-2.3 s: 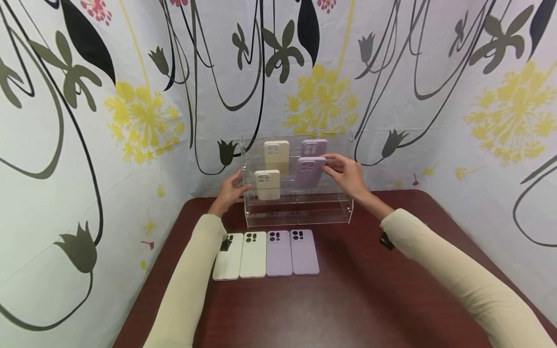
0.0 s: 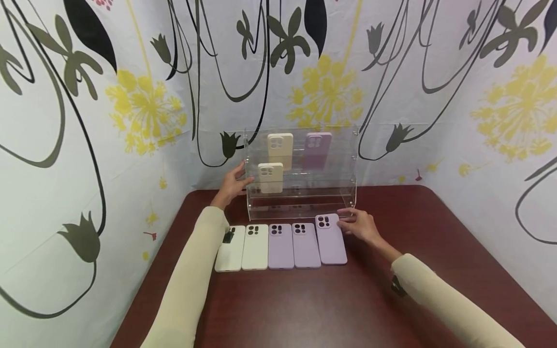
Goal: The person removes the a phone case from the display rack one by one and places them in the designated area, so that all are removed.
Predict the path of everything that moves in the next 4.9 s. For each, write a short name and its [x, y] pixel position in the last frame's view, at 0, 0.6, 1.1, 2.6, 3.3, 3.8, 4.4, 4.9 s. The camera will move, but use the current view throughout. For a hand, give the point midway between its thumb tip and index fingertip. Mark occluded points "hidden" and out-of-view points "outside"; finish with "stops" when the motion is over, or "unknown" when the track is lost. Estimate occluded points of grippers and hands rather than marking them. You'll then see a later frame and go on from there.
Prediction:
cream phone case: [271, 178] [271, 178] [271, 178] [271, 178] [269, 177] [273, 171] [290, 161] [310, 170]
right hand: [343, 218] [342, 224] [341, 224] [290, 168] [280, 165] [286, 160] [306, 149] [325, 155]

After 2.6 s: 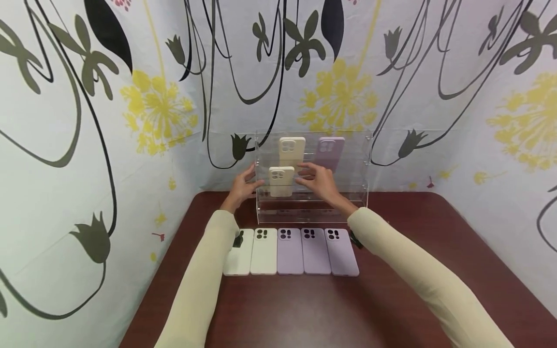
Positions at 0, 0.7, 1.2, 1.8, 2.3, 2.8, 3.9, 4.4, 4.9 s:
cream phone case: [281, 182] [280, 180] [285, 174] [303, 165] [322, 175] [346, 195] [366, 228] [369, 241] [369, 249]
right hand: [301, 172] [292, 168] [298, 163] [319, 153] [339, 160] [362, 176] [380, 206] [381, 219] [378, 230]

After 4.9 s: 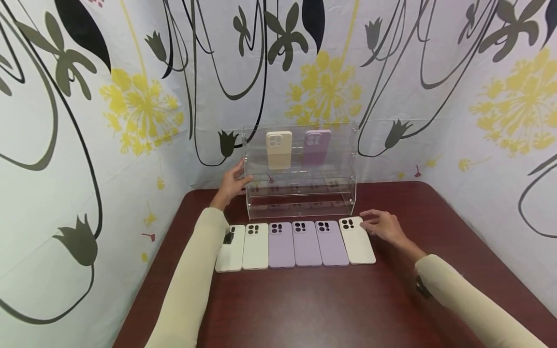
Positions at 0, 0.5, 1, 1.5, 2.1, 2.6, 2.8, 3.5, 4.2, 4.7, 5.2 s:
lavender phone case: [317, 147] [317, 147] [317, 147] [317, 147] [317, 147] [314, 147] [316, 144] [335, 134] [352, 168] [369, 194] [381, 212]
right hand: [366, 220] [366, 224] [362, 201] [349, 170] [335, 141] [333, 136] [335, 132] [355, 122] [368, 148] [384, 175] [394, 193]

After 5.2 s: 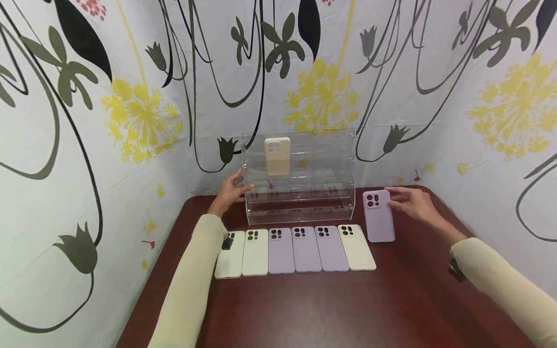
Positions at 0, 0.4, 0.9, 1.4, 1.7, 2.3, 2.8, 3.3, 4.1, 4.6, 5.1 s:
lavender phone case: [379, 216] [380, 230] [381, 241] [382, 246] stops
right hand: [392, 197] [391, 210] [390, 223] [390, 228] [390, 222] [355, 185] [330, 168] [309, 154] [291, 147] [291, 146] [299, 138]

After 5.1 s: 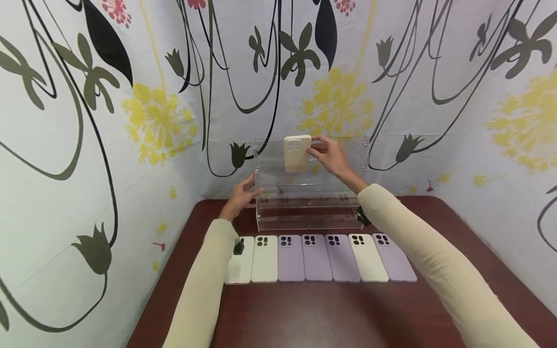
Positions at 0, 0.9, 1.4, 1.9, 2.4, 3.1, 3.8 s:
cream phone case: [297, 154] [328, 149] [363, 170] [390, 193] [412, 212] [423, 239] [423, 255]
right hand: [313, 145] [348, 139] [380, 152] [408, 176] [432, 196] [440, 221] [435, 238]

